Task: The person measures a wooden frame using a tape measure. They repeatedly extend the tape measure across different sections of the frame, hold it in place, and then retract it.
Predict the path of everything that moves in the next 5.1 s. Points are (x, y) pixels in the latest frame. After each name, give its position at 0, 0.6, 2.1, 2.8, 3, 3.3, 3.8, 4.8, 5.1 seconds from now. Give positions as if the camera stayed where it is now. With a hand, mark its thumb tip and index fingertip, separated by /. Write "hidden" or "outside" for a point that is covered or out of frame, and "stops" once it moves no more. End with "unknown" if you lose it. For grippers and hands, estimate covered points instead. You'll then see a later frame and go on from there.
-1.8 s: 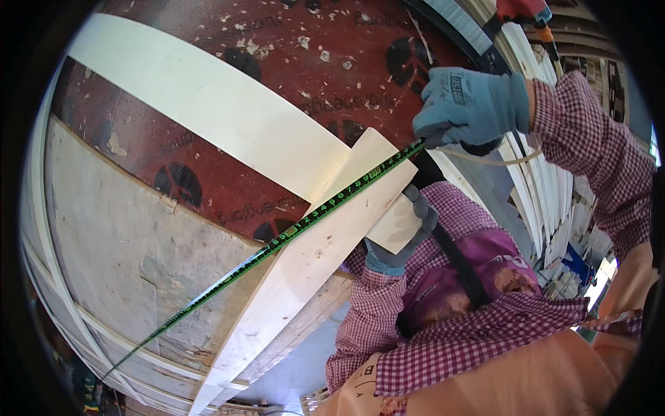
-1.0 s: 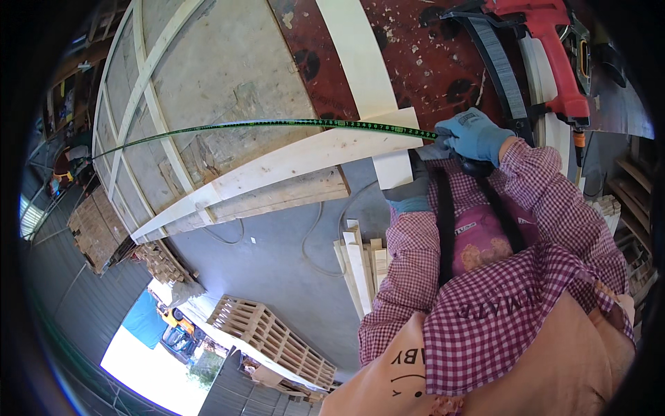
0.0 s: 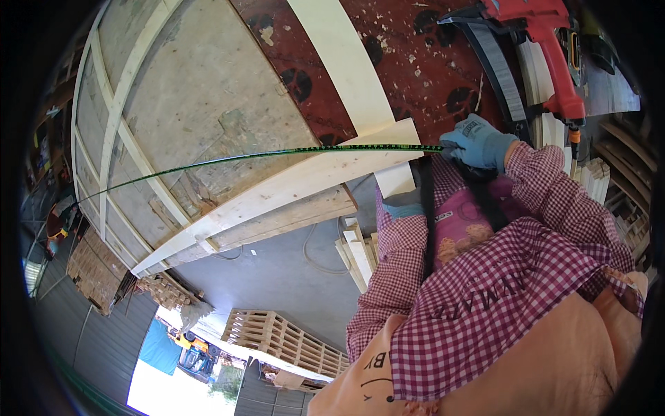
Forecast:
left hand: (414, 150)/(398, 136) (376, 176)/(388, 157) (367, 170)/(383, 153) stops

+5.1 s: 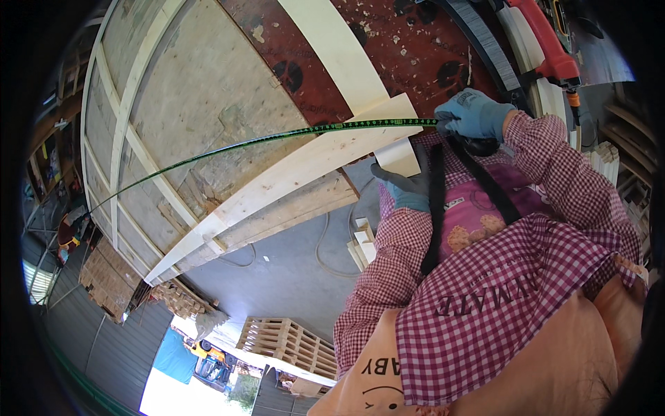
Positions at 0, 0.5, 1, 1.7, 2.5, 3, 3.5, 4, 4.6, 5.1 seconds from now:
black tape measure with green blade: (478, 145) (480, 147) (480, 148) (480, 147) (479, 147) (479, 147) (479, 146) (479, 147) (482, 134) (487, 200)
left hand: (371, 165)/(386, 144) (373, 161)/(385, 141) (370, 162)/(384, 142) (373, 161)/(385, 141) (372, 159)/(383, 137) (374, 157)/(383, 137) (375, 157)/(385, 138) (372, 161)/(386, 141) (395, 154)/(410, 148) (381, 205)/(390, 191)
right hand: (448, 128)/(445, 125) (448, 132)/(447, 126) (448, 133)/(449, 128) (450, 134)/(448, 128) (449, 132)/(449, 127) (449, 131)/(447, 126) (449, 132)/(448, 126) (447, 132)/(445, 125) (462, 122)/(464, 116) (473, 203)/(474, 202)

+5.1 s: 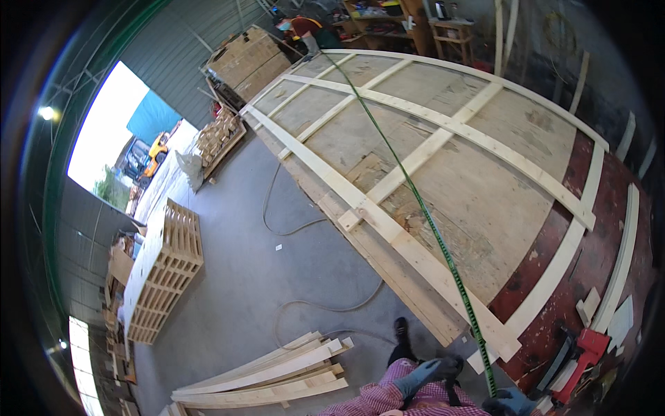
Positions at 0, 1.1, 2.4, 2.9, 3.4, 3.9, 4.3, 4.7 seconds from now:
black tape measure with green blade: (496, 406) (236, 239) (192, 171) (210, 151) (230, 131) (230, 110) (237, 108) (239, 111)
left hand: (440, 361)/(451, 362) (234, 227)/(241, 228) (192, 158)/(194, 158) (204, 134)/(206, 134) (220, 116)/(222, 117) (233, 108)/(234, 110) (240, 105)/(241, 107) (243, 108)/(244, 110)
right hand: (493, 400)/(487, 403) (247, 206)/(246, 212) (288, 107)/(294, 110) (273, 111)/(278, 114) (275, 109)/(278, 111) (243, 120)/(246, 122) (231, 132)/(234, 135) (228, 146)/(230, 148)

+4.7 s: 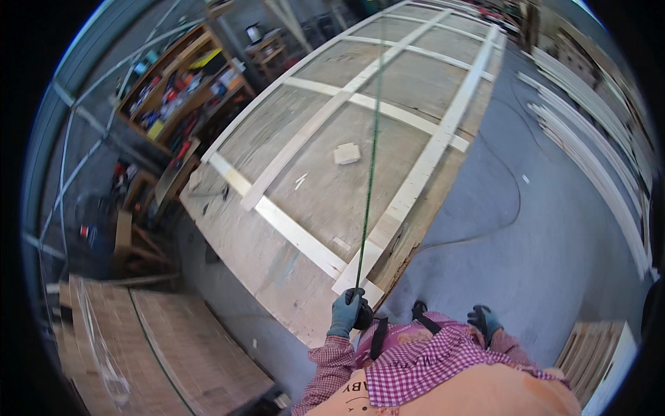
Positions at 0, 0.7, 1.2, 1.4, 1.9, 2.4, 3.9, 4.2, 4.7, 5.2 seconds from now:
black tape measure with green blade: (363, 315) (357, 319) (352, 314) (350, 313) (347, 328) (347, 328) (337, 329) stops
left hand: (360, 293)/(363, 291) (353, 302)/(356, 301) (350, 296)/(355, 296) (347, 295)/(350, 296) (340, 313)/(346, 310) (345, 308)/(351, 303) (338, 314)/(339, 300) stops
right hand: (477, 308)/(474, 307) (451, 311)/(449, 310) (462, 339)/(459, 343) (457, 331)/(457, 328) (449, 354)/(449, 352) (402, 334)/(403, 327) (348, 305)/(352, 297) (347, 304)/(351, 297) (350, 303)/(354, 298) (368, 301)/(362, 306)

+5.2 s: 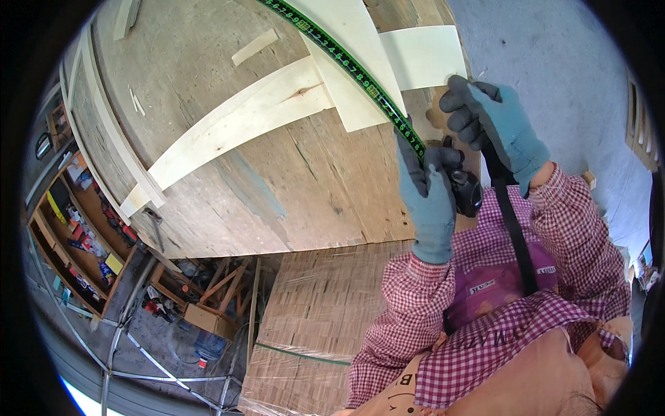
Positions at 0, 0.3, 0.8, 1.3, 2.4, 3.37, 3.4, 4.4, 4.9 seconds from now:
right hand: (454, 85)/(447, 101) (451, 78)/(442, 91) (445, 74)/(437, 90) (448, 73)/(434, 88) (421, 84)/(421, 16) (424, 83)/(416, 20) stops

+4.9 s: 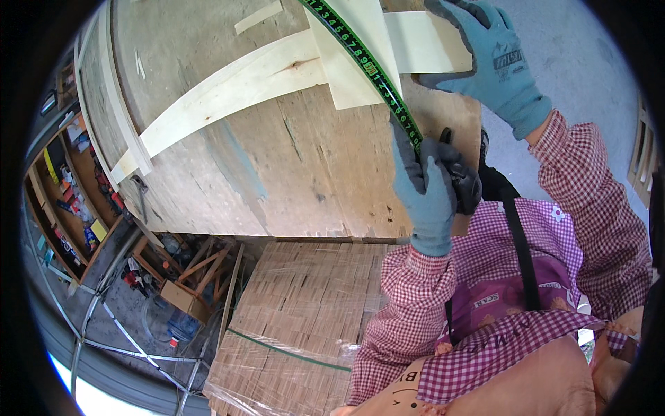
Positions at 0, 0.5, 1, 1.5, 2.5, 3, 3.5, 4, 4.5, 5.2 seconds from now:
black tape measure with green blade: (465, 186) (466, 187) (457, 188) (466, 194) (553, 225) (546, 232) (540, 233) (544, 232) (540, 231) (529, 217)
left hand: (430, 154)/(394, 118) (430, 152)/(397, 117) (420, 162)/(382, 124) (436, 149)/(414, 115) (536, 184)/(534, 178) (525, 180)/(525, 173) (522, 186)/(518, 165) (525, 176)/(529, 174) (524, 178)/(527, 175) (508, 188)/(513, 176)
right hand: (434, 70)/(434, 7) (430, 67)/(431, 6) (426, 68)/(427, 5) (427, 62)/(427, 2) (551, 150)/(541, 122) (540, 138)/(532, 113) (543, 143)/(538, 115) (541, 143)/(537, 113) (535, 141)/(533, 115) (533, 141)/(526, 111)

